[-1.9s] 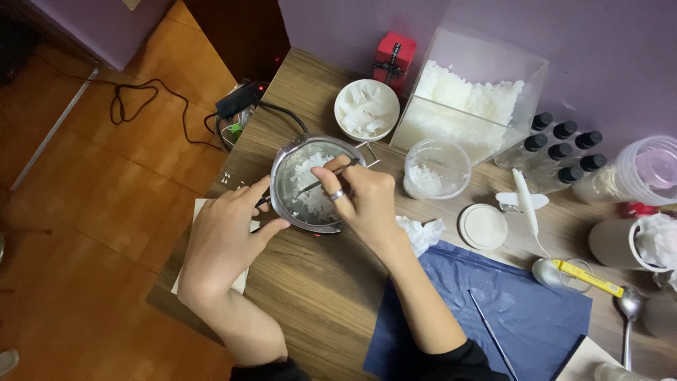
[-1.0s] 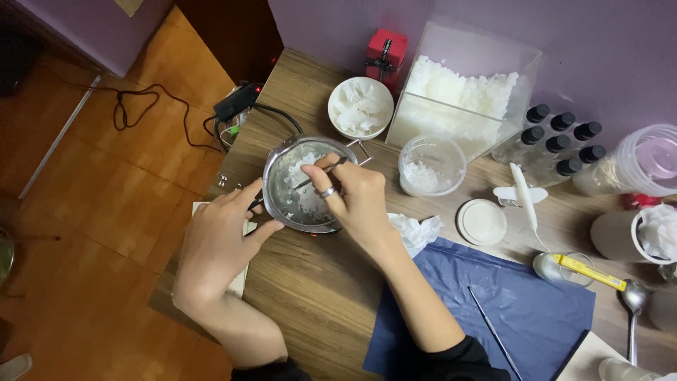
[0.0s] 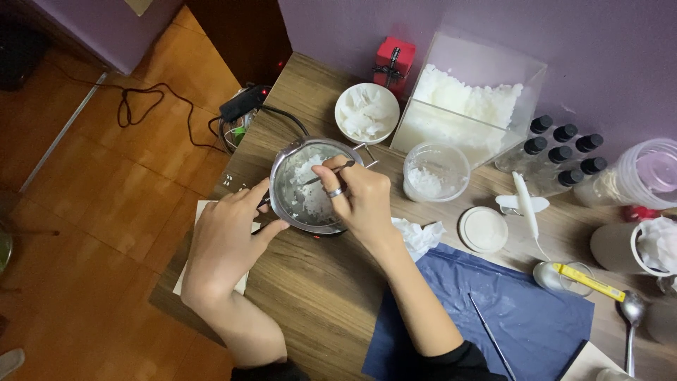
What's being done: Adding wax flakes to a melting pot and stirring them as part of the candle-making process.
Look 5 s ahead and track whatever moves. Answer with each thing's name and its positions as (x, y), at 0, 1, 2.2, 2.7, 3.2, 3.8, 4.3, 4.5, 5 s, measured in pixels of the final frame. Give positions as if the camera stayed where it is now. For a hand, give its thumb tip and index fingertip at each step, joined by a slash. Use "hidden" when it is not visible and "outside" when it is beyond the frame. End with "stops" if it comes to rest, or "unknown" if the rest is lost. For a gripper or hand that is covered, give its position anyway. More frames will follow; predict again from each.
dark metal stirring stick: (326, 175) (329, 191) (355, 206) (339, 182) (329, 182) (333, 182) (344, 176) (348, 173) (358, 168)
left hand: (285, 228)/(273, 181) (284, 226)/(273, 186) (279, 225)/(262, 170) (271, 220)/(258, 168) (279, 219)/(273, 164) (278, 224)/(268, 167) (295, 237)/(280, 176) (303, 234)/(294, 173) (309, 226)/(283, 164)
right hand: (319, 169)/(324, 177) (313, 183)/(321, 190) (333, 189)/(345, 190) (333, 173)/(333, 173) (332, 174)/(333, 179) (321, 181)/(326, 181) (322, 178)/(327, 171) (334, 188)/(335, 165) (350, 161)/(359, 176)

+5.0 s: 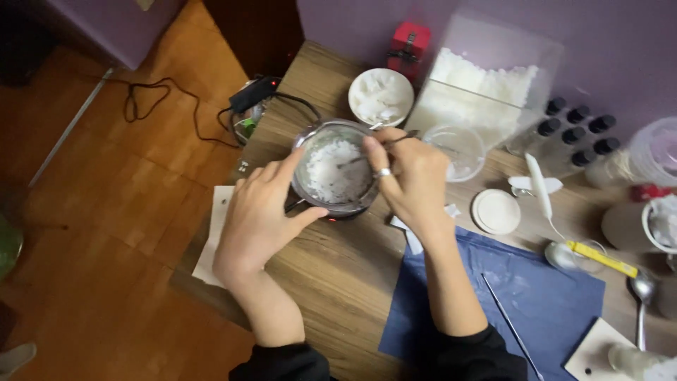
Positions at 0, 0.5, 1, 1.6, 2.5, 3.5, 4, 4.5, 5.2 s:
dark metal stirring stick: (379, 148) (387, 146) (395, 152) (401, 161) (408, 171) (408, 171) (408, 171) (408, 171) hidden
left hand: (328, 208)/(302, 148) (319, 213)/(301, 146) (344, 210)/(320, 147) (373, 211)/(372, 165) (578, 374)/(616, 366) (604, 368)/(634, 349) (611, 368)/(636, 350) (618, 371)/(639, 352) (597, 362)/(631, 347)
right hand: (370, 143)/(377, 158) (369, 140)/(372, 146) (381, 146)/(384, 156) (392, 203)/(405, 163) outside outside outside outside outside

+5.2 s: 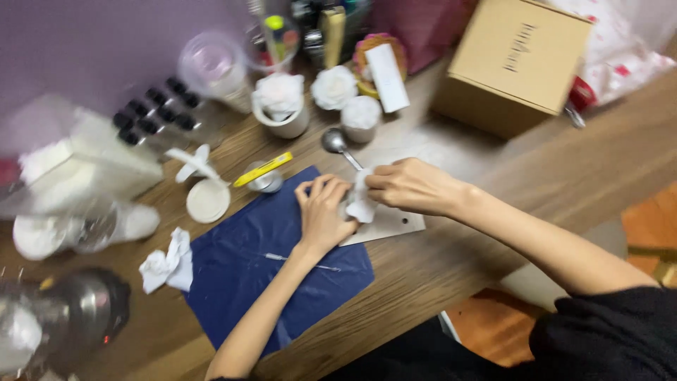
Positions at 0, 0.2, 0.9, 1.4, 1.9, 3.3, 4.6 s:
glass candle with white wax wick holder: (358, 199) (359, 200) (354, 206) (358, 207) (347, 217) (365, 203) (185, 258)
left hand: (354, 218)/(353, 190) (350, 218)/(352, 192) (353, 215)/(351, 194) (357, 220)/(354, 192) (368, 225)/(343, 205) (364, 233)/(344, 186) (179, 294)/(171, 220)
right hand: (374, 189)/(384, 195) (379, 188)/(385, 197) (370, 189)/(374, 197) (378, 200)/(384, 195) (227, 214)/(250, 210) (417, 175)/(417, 194) (208, 287)/(198, 247)

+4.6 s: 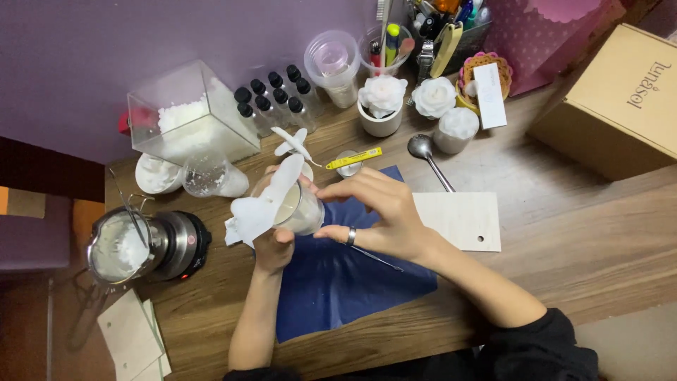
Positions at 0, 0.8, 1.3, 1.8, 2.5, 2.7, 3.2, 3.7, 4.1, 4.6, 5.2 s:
glass candle with white wax wick holder: (290, 208) (258, 212) (254, 221) (233, 230) (206, 228) (197, 231) (202, 229) (208, 231) (205, 248) (213, 249) (220, 251)
thin silver sculpting tool: (365, 252) hidden hidden (343, 246) (290, 189) (278, 212) (271, 246) (260, 239) (278, 249) (283, 250) (289, 248)
left hand: (288, 234)/(286, 174) (260, 229)/(245, 188) (261, 240)/(241, 199) (236, 250)/(223, 205) (192, 248)/(188, 196) (177, 252)/(172, 196) (187, 248)/(176, 195) (191, 249)/(178, 198) (186, 274)/(179, 220) (191, 270)/(183, 216) (202, 273)/(190, 222)
right hand: (315, 233)/(317, 196) (285, 226)/(279, 197) (280, 237)/(276, 205) (349, 252)/(356, 244) (300, 181)/(287, 177) (277, 207)/(274, 209) (265, 224)/(277, 224) (272, 240)/(252, 237) (269, 255)/(254, 230) (267, 256)/(254, 238) (272, 252)/(258, 239)

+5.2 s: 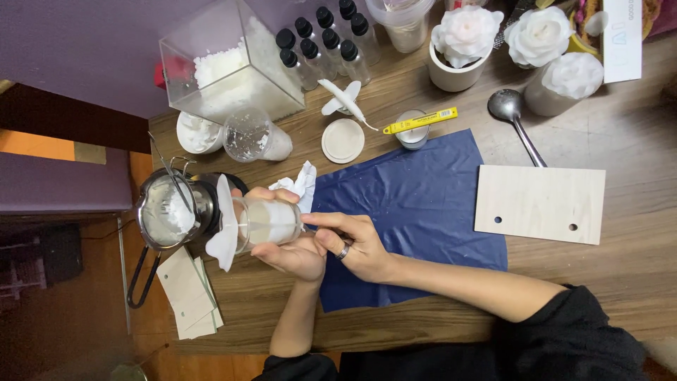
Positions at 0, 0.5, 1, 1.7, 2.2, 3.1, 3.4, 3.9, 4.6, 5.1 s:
thin silver sculpting tool: (338, 233) (334, 227) (332, 227) (332, 223) (337, 221) (341, 219) (342, 219) (343, 218) stops
left hand: (244, 252)/(230, 194) (240, 248)/(236, 188) (242, 253)/(232, 188) (253, 254)/(237, 188) (254, 253)/(241, 186) (265, 252)/(250, 188) (266, 253)/(249, 189) (266, 252)/(251, 188) (270, 251)/(249, 189) (274, 248)/(254, 187)
right hand: (317, 230)/(302, 216) (314, 227)/(297, 215) (312, 230)/(294, 224) (317, 229)/(293, 225) (321, 229)/(296, 230) (323, 225)/(296, 227) (324, 225)/(295, 228) (327, 225)/(296, 230) (331, 227)/(296, 230) (336, 228)/(299, 229)

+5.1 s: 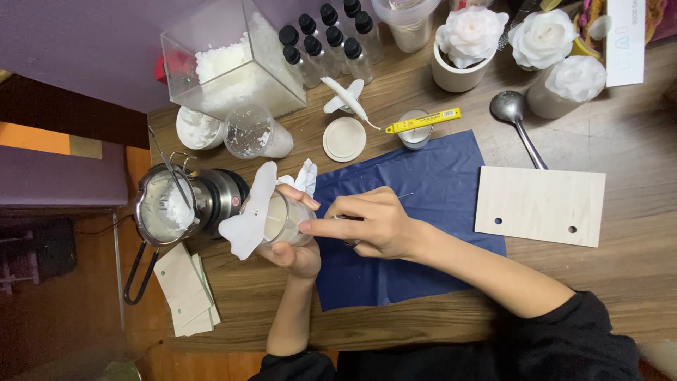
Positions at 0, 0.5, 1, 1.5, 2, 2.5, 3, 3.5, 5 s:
glass candle with white wax wick holder: (278, 219) (278, 219) (273, 219) (247, 220) (189, 238) (184, 244) (188, 240) (186, 241) (231, 224)
thin silver sculpting tool: (354, 214) (355, 212) (356, 215) (243, 194) (172, 181) (179, 175) (178, 172) (182, 172) (284, 220)
left hand: (278, 245)/(258, 183) (275, 245)/(257, 181) (268, 247)/(253, 183) (258, 247)/(222, 196) (202, 273)/(170, 208) (197, 279)/(165, 211) (196, 272)/(168, 210) (195, 275)/(170, 211) (222, 254)/(219, 182)
right hand: (342, 226)/(303, 226) (345, 227)/(306, 225) (347, 216)/(310, 214) (283, 191)/(280, 185) (135, 199)/(143, 188) (143, 197)/(156, 201) (144, 203)/(146, 199) (141, 198)/(147, 197) (276, 227)/(250, 219)

